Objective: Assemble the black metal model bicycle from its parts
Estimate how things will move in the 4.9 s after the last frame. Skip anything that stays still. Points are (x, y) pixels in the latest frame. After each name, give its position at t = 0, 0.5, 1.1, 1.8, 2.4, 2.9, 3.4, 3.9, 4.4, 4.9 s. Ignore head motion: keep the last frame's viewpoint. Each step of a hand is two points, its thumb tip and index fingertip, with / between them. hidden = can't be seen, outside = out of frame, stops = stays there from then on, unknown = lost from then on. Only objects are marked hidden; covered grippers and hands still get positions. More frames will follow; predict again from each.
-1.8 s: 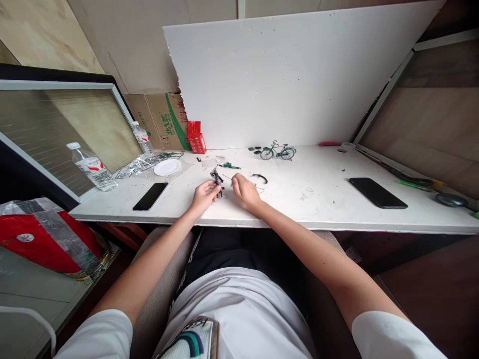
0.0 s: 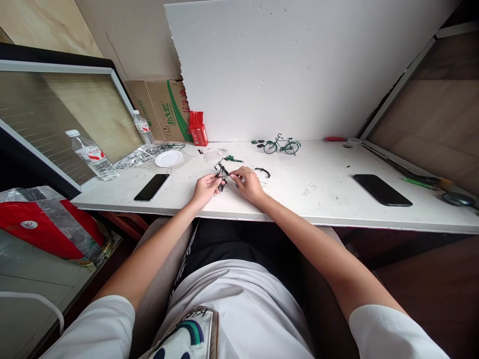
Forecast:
right hand: (231, 174)/(229, 177) (230, 177)/(230, 184) (229, 179)/(230, 184) (229, 178)/(233, 188) (228, 180)/(230, 188) (228, 181)/(227, 187) (230, 176)/(226, 178) (231, 175)/(230, 174) stops

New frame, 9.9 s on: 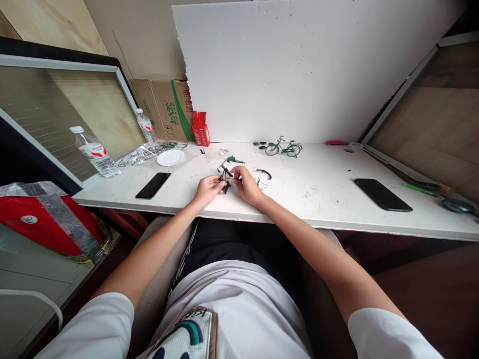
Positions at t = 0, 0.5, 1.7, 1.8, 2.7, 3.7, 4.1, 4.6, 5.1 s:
small black screwdriver: (237, 178) (255, 168) (281, 177) stops
right hand: (235, 179)/(232, 175) (248, 167)/(250, 163) (236, 187)/(233, 175) (233, 191)/(232, 178) (238, 186)/(233, 180) (243, 183)/(236, 185) (242, 176)/(238, 175) (233, 186)/(230, 186) (234, 187)/(232, 188)

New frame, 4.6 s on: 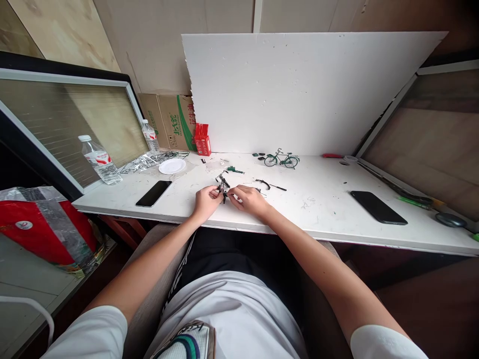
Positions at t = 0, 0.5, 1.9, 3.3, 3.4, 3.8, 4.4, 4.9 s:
curved black model fender: (264, 182) (264, 182) (264, 182) (264, 182) (264, 182) (264, 182) (258, 180) (246, 178)
right hand: (232, 195)/(229, 196) (233, 197)/(231, 198) (232, 197)/(230, 197) (231, 197)/(231, 195) (229, 198)/(231, 191) (261, 176)/(260, 178) (263, 181)/(264, 183) (251, 181)/(253, 182)

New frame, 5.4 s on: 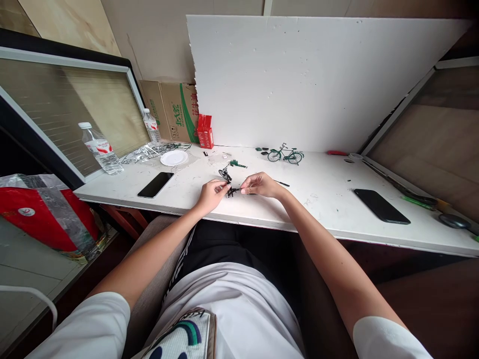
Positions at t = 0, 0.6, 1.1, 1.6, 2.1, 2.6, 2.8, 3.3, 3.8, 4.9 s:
partly assembled black model bicycle: (226, 179) (223, 173) (224, 174) (220, 175) stops
curved black model fender: (238, 189) (240, 186) (250, 185) (244, 194) (244, 194) (243, 193) (239, 194) (230, 181) (235, 186) (235, 187)
left hand: (231, 186)/(230, 185) (224, 176)/(224, 177) (225, 174)/(225, 175) (225, 176)/(224, 177) stops
right hand: (243, 193)/(242, 190) (239, 189)/(237, 191) (228, 186)/(231, 186) (229, 188)/(229, 190) (229, 189)/(229, 191) (228, 191)/(230, 192) (228, 193)/(229, 194) (233, 181)/(229, 184) (229, 184)/(227, 183) (229, 188)/(222, 182)

